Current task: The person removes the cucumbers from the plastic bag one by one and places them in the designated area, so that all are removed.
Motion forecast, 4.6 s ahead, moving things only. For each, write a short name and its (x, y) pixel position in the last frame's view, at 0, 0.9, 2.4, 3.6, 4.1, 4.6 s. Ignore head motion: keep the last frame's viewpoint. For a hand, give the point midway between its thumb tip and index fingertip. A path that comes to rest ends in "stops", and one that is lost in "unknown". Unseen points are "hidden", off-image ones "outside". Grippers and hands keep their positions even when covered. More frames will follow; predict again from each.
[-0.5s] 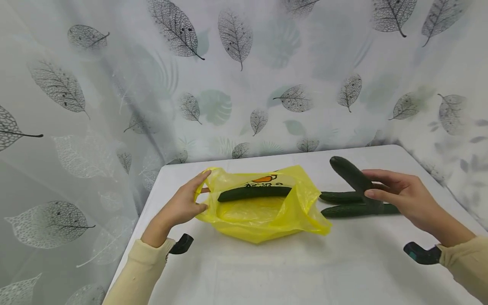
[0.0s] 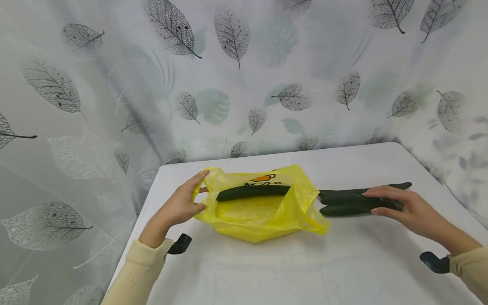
dark green cucumber: (362, 201) (370, 221) (375, 220) stops
right hand: (371, 205) (374, 222) (353, 210) (244, 178) (238, 188) (240, 192)

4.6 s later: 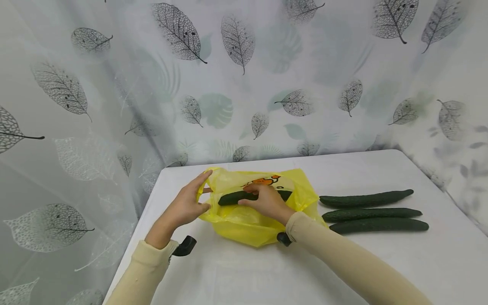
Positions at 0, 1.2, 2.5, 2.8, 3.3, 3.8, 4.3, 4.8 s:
yellow plastic bag: (258, 212) (259, 212) (257, 214) (256, 213) (257, 213) (254, 211) (254, 206) (253, 198)
dark green cucumber: (255, 197) (254, 204) (252, 204) (249, 203) (246, 194) (254, 173) (285, 153) (337, 154)
left hand: (213, 189) (213, 190) (209, 191) (208, 190) (210, 190) (206, 188) (203, 187) (202, 186)
right hand: (243, 196) (251, 204) (251, 205) (250, 205) (249, 197) (258, 177) (288, 158) (338, 163)

